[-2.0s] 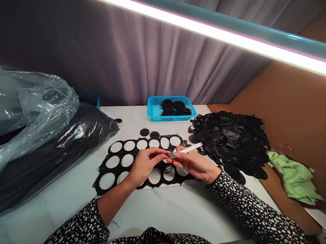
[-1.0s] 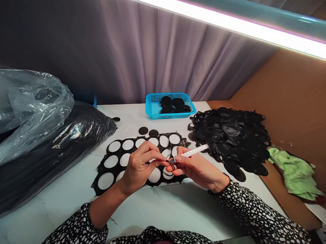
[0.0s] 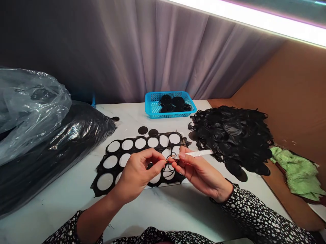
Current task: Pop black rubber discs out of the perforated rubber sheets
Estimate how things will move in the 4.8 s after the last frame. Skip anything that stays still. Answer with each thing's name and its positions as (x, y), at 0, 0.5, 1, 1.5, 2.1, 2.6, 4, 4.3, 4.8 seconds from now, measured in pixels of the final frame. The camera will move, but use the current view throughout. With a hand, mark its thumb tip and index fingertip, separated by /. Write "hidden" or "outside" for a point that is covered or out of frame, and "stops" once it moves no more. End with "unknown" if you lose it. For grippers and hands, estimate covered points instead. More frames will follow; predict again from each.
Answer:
white tweezers: (195, 154) (198, 155) (261, 181) (233, 178) (201, 176) (227, 144) (202, 146) (189, 147) (183, 163)
perforated black rubber sheet: (140, 161) (140, 161) (140, 161) (149, 167) (140, 167) (141, 169) (141, 167) stops
left hand: (165, 161)/(166, 165) (165, 164)/(166, 168) (221, 114)/(215, 119) (179, 184)/(185, 175) (177, 197)/(182, 179) (173, 202)/(183, 184) (160, 204)/(169, 188) (165, 186)/(167, 168) (167, 185)/(168, 167)
right hand: (180, 153)/(184, 159) (183, 153)/(186, 158) (270, 180)/(266, 176) (209, 174)/(212, 180) (186, 176)/(189, 180) (210, 140)/(212, 144) (192, 145)/(192, 148) (175, 151)/(181, 153) (169, 165)/(175, 168)

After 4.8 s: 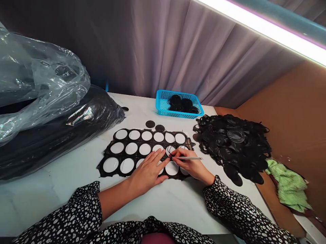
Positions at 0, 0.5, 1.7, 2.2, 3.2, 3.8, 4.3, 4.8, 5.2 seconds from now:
white tweezers: (186, 158) (184, 165) (172, 141) (187, 123) (171, 162) (185, 126) (160, 142) (159, 144) (164, 138)
thin black rubber rings: hidden hidden (159, 139) (179, 122) hidden hidden hidden hidden hidden
thin black rubber rings: hidden hidden hidden hidden (156, 153) (170, 129) hidden hidden hidden
left hand: (168, 176)/(172, 159) (165, 176)/(171, 161) (159, 161)/(159, 147) (159, 161)/(159, 147) (152, 178)/(156, 162) (151, 170)/(153, 155) (149, 162)/(148, 149) (147, 162)/(147, 149) (147, 163)/(146, 149)
right hand: (173, 157)/(178, 161) (179, 151)/(176, 151) (160, 143)/(165, 146) (181, 123)/(181, 125) (158, 162)/(161, 166) (171, 127)/(178, 130) (148, 145)/(155, 146) (151, 142)/(152, 145) (151, 141)/(158, 143)

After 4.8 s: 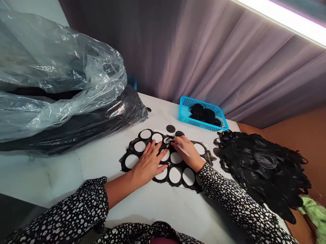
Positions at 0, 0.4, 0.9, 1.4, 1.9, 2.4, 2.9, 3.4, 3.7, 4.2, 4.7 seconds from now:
white tweezers: (181, 149) (188, 143) (183, 148) (178, 163) (207, 135) (215, 157) (196, 187) (188, 212) (220, 158) (183, 182) (178, 191)
thin black rubber rings: (169, 141) (169, 141) (169, 142) (169, 142) (185, 136) hidden hidden hidden hidden hidden hidden
left hand: (166, 164)/(167, 151) (165, 165)/(166, 151) (166, 162)/(166, 150) (165, 157)/(166, 151) (163, 160)/(165, 151) (170, 193)/(177, 179) (170, 198)/(174, 185) (168, 196)/(174, 185) (168, 199)/(176, 188) (159, 201)/(161, 185) (159, 200)/(161, 185)
right hand: (173, 144)/(173, 148) (174, 144)/(180, 147) (171, 148)/(176, 151) (172, 149)/(169, 150) (192, 133)/(199, 136) (198, 153)/(203, 159) (179, 183)/(183, 188) (180, 183)/(177, 187) (207, 150)/(210, 156) (166, 183)/(173, 186) (165, 184)/(168, 189)

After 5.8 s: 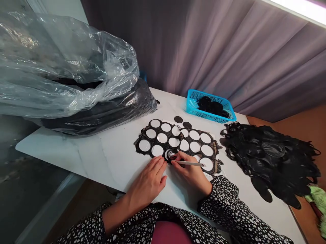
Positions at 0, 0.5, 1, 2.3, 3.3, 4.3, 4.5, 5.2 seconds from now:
white tweezers: (187, 163) (186, 165) (181, 173) (210, 142) (197, 166) (227, 127) (190, 141) (189, 146)
thin black rubber rings: (170, 155) (170, 155) (170, 155) (186, 139) (178, 150) hidden hidden hidden
left hand: (165, 175)/(169, 163) (165, 174)/(169, 162) (164, 173)/(169, 163) (179, 144)/(184, 135) (182, 146)/(192, 137) (174, 152)/(175, 142) (171, 159)/(173, 147) (170, 160)/(173, 150)
right hand: (173, 161)/(178, 165) (172, 162)/(176, 165) (171, 163)/(170, 167) (198, 141)/(199, 142) (189, 183)/(191, 178) (206, 122)/(207, 128) (178, 140)/(183, 143) (176, 145)/(180, 149)

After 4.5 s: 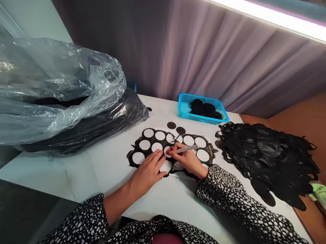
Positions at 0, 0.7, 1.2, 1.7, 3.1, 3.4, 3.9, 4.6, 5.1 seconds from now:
white tweezers: (183, 150) (183, 155) (178, 173) (211, 134) (184, 137) (183, 138) (181, 141) (176, 129) (170, 134)
perforated black rubber sheet: (169, 152) (169, 152) (170, 151) (170, 154) (180, 153) stops
thin black rubber rings: hidden (169, 151) (168, 150) (189, 139) hidden hidden hidden hidden hidden
left hand: (167, 171)/(168, 157) (166, 172)/(168, 160) (164, 173)/(167, 160) (169, 174)/(169, 156) (168, 156)/(169, 143) (168, 157)/(169, 145) (167, 157)/(169, 145) (163, 158)/(161, 147) (163, 158)/(162, 147)
right hand: (171, 150)/(176, 153) (170, 155)/(174, 159) (173, 159)/(171, 162) (196, 132)/(201, 137) (172, 139)/(175, 141) (171, 140)/(173, 142) (179, 132)/(178, 135) (164, 129)/(170, 133) (158, 139)/(165, 141)

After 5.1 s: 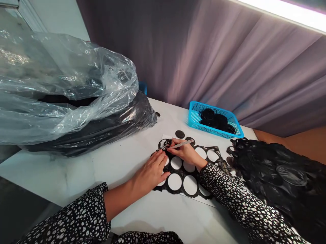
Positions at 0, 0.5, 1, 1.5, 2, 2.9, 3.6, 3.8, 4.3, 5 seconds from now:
white tweezers: (180, 144) (180, 152) (184, 147) (208, 149) (218, 159) (201, 166) (193, 169) (191, 182) (195, 150) (181, 169)
thin black rubber rings: (165, 144) (165, 145) (178, 134) (184, 152) (194, 161) hidden hidden hidden hidden hidden
thin black rubber rings: hidden hidden hidden hidden hidden hidden (177, 162) (177, 161) (179, 152) hidden
left hand: (170, 171)/(170, 158) (170, 170)/(169, 159) (169, 169)/(169, 159) (178, 156)/(180, 141) (192, 157)/(192, 152) (173, 190)/(175, 173) (172, 190)/(176, 172) (172, 190)/(175, 173) (168, 190)/(170, 172) (165, 192)/(167, 177)
right hand: (167, 149)/(174, 151) (168, 152)/(171, 153) (178, 139)/(181, 143) (193, 149)/(198, 153) (203, 158)/(205, 158) (185, 166)/(191, 170) (178, 169)/(183, 172) (177, 171)/(179, 177) (179, 153)/(187, 157) (167, 169)/(172, 172)

